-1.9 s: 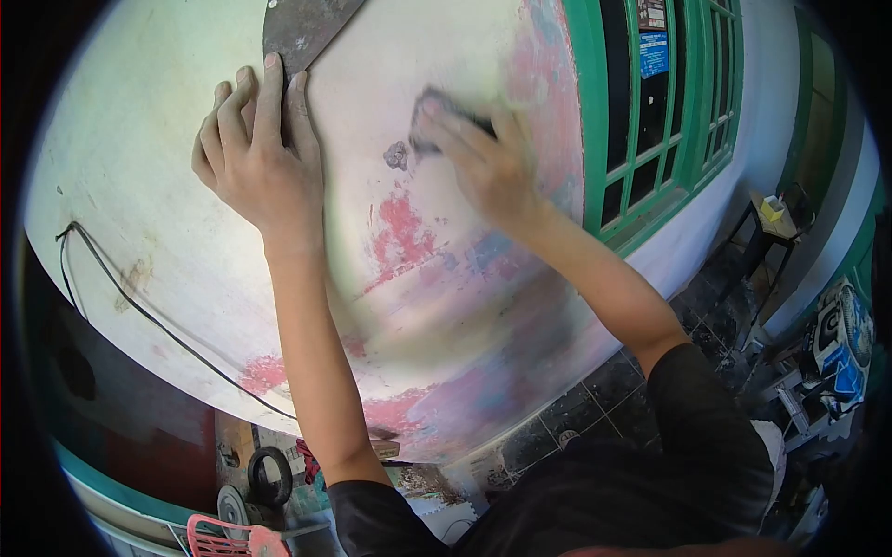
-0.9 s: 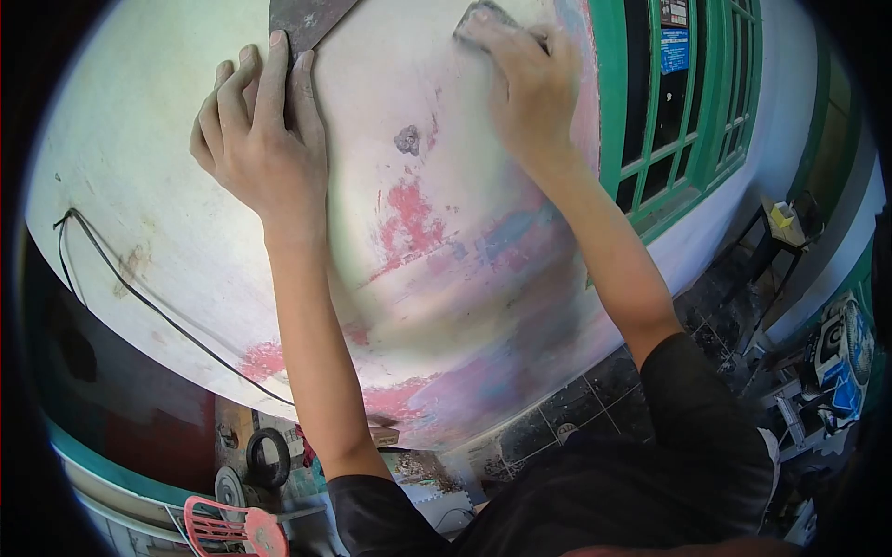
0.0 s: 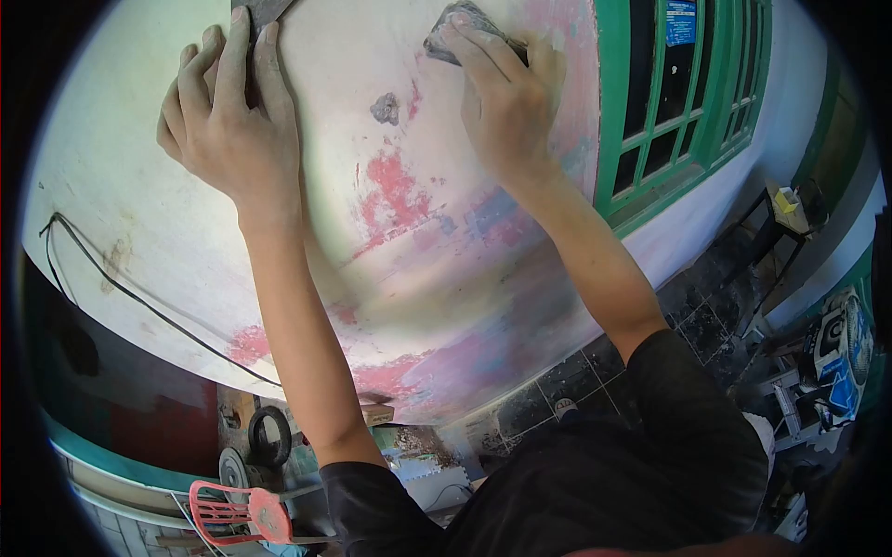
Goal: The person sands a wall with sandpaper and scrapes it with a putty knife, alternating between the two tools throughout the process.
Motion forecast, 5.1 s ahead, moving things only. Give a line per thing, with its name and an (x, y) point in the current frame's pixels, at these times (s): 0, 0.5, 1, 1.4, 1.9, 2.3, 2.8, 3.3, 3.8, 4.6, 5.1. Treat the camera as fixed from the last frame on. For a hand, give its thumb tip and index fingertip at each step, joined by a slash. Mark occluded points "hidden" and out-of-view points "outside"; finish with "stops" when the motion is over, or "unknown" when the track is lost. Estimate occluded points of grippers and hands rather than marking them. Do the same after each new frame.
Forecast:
folded grey sandpaper: (464, 36) (463, 36) (453, 100) (450, 61) (500, 248) (520, 336) (498, 371) (495, 370) (489, 404) (505, 411) (514, 406)
wooden-handled putty knife: (259, 13) (261, 16) (260, 11) (262, 5) (229, 189) (442, 354) (437, 380) (453, 397) (439, 420) (457, 394) (470, 382)
left hand: (266, 34)/(245, 17) (269, 33)/(245, 17) (267, 36)/(246, 19) (268, 42)/(250, 19) (290, 234)/(290, 218) (460, 384)/(430, 371) (498, 386)/(463, 372) (473, 410)/(459, 408) (482, 400)/(475, 408) (503, 400)/(499, 403) (517, 398)/(509, 401)
right hand: (467, 67)/(451, 39) (468, 69)/(450, 37) (456, 133)/(436, 106) (458, 90)/(430, 64) (494, 254)/(485, 235) (516, 319)/(505, 331) (490, 350)/(477, 363) (483, 357)/(477, 366) (472, 388)/(471, 405) (473, 394)/(473, 402) (471, 390)/(463, 388)

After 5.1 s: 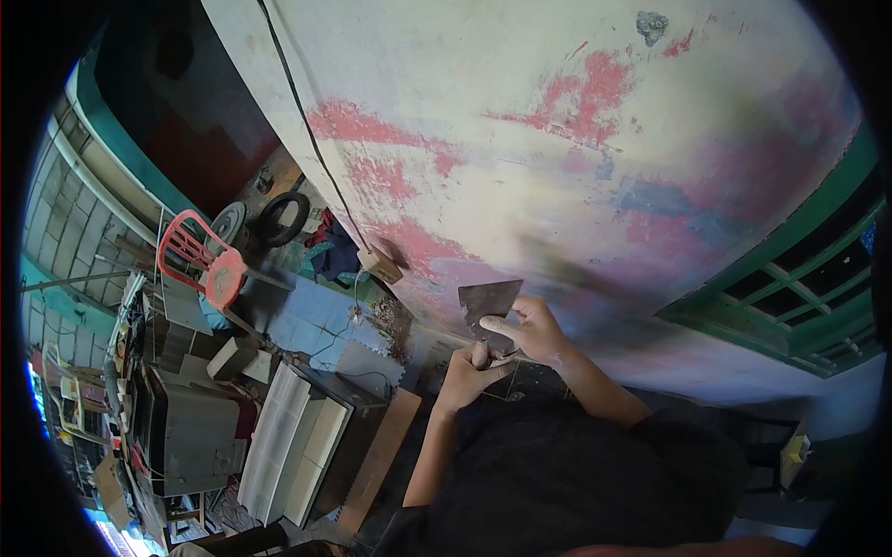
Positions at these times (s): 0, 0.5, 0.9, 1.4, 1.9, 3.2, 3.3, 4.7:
folded grey sandpaper: (500, 368) (418, 260) (451, 125) (479, 139) (377, 101) (497, 139) (525, 145) (485, 148)
wooden-handled putty knife: (489, 315) (583, 279) (613, 278) (612, 267) (613, 256) (614, 257) (613, 255) (640, 256)
left hand: (509, 364)/(500, 360) (433, 259)/(426, 268) (470, 133)/(455, 114) (503, 149)/(492, 122) (400, 115)/(380, 87) (512, 155)/(518, 124) (536, 164)/(554, 131) (496, 168)/(505, 133)
right hand: (486, 322)/(480, 314) (576, 288)/(572, 271) (610, 288)/(605, 276) (608, 276)/(602, 268) (609, 268)/(602, 256) (610, 267)/(604, 256) (605, 269)/(601, 258) (632, 267)/(629, 258)

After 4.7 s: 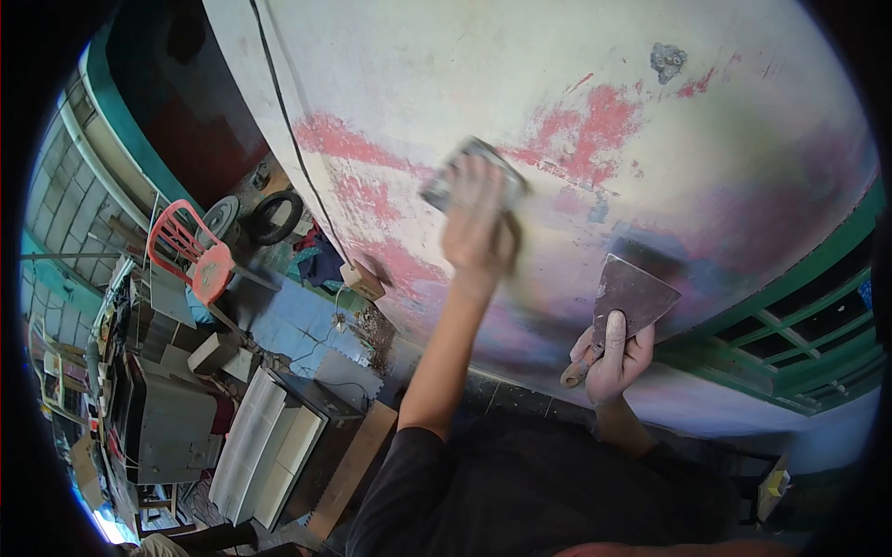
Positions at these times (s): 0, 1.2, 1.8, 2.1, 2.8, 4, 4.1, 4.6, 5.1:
folded grey sandpaper: (472, 178) (419, 151) (420, 159) (491, 179) (423, 161) (538, 197) (487, 160) (522, 171) (537, 182)
left hand: (483, 200)/(495, 164) (432, 162)/(432, 127) (444, 169)/(436, 138) (502, 197)/(515, 166) (441, 169)/(433, 140) (543, 215)/(565, 186) (500, 176)/(509, 143) (527, 190)/(549, 159) (544, 202)/(571, 175)

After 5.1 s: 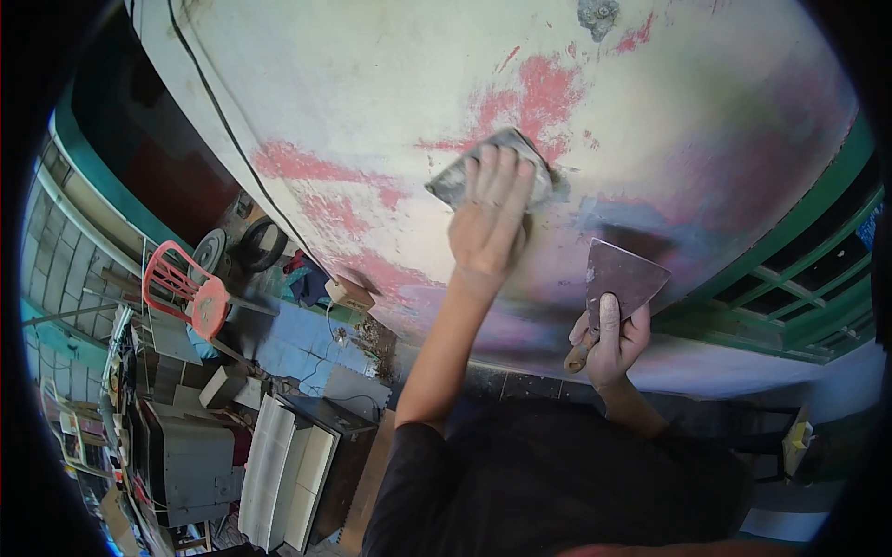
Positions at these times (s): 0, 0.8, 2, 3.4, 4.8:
folded grey sandpaper: (491, 170) (318, 68) (431, 155) (390, 164) (371, 74)
wooden-handled putty knife: (619, 287) (617, 289) (596, 301) (592, 279) (605, 261)
left hand: (502, 190)/(523, 157) (339, 95)/(329, 40) (470, 156)/(431, 114) (412, 169)/(409, 122) (408, 79)/(395, 27)
right hand: (608, 299)/(605, 290) (607, 301)/(605, 290) (585, 311)/(584, 302) (579, 295)/(583, 277) (591, 273)/(587, 261)

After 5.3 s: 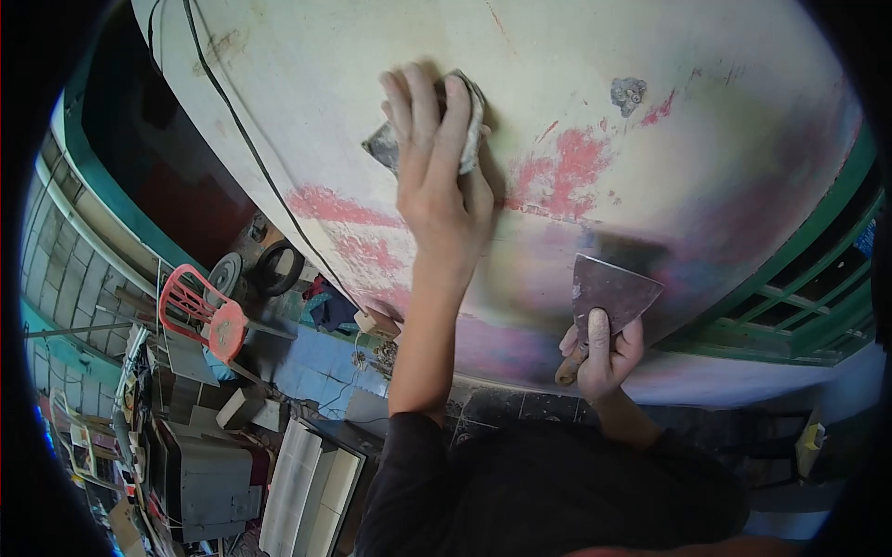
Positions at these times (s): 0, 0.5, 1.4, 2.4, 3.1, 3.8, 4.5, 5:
folded grey sandpaper: (429, 125) (408, 205) (405, 193) (462, 211) (444, 165) (443, 149) (447, 210) (429, 173)
wooden-handled putty knife: (609, 301) (605, 322) (599, 331) (589, 311) (604, 305) (612, 307) (601, 307) (600, 294)
left hand: (465, 126)/(456, 80) (385, 192)/(406, 191) (429, 164)/(377, 158) (485, 182)/(444, 202) (470, 141)/(434, 171) (464, 126)/(426, 153) (462, 191)/(434, 211) (448, 153)/(415, 182)
right hand: (597, 315)/(594, 301) (597, 332)/(596, 320) (589, 342)/(589, 327) (583, 319)/(582, 301) (593, 317)/(592, 302) (599, 320)/(598, 308) (596, 312)/(592, 300) (592, 305)/(585, 297)

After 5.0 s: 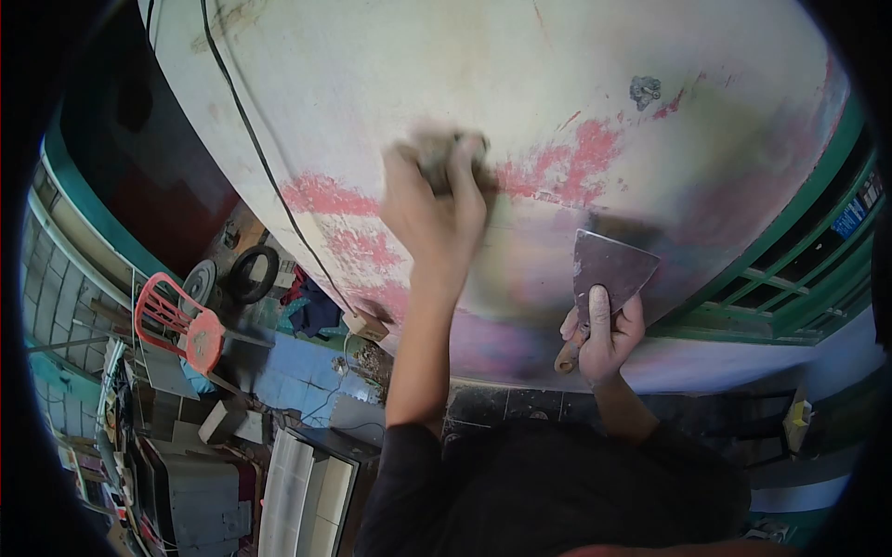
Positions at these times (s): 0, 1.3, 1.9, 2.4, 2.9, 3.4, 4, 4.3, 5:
folded grey sandpaper: (447, 159) (451, 179) (441, 135) (438, 136) (437, 137) (470, 175) (502, 113) (487, 178) (463, 112)
wooden-handled putty knife: (608, 277) (747, 94) (771, 144) (676, 194) (603, 202) stops
left hand: (466, 140)/(433, 167) (469, 155)/(436, 179) (464, 108)/(427, 127) (460, 111)/(426, 132) (461, 112)/(421, 127) (494, 151)/(455, 169) (525, 86)/(485, 122) (501, 140)/(470, 176) (478, 84)/(443, 123)
right hand: (601, 287)/(593, 281) (753, 81)/(768, 75) (791, 135)/(786, 130) (663, 217)/(694, 206) (596, 282)/(636, 223) outside outside outside outside

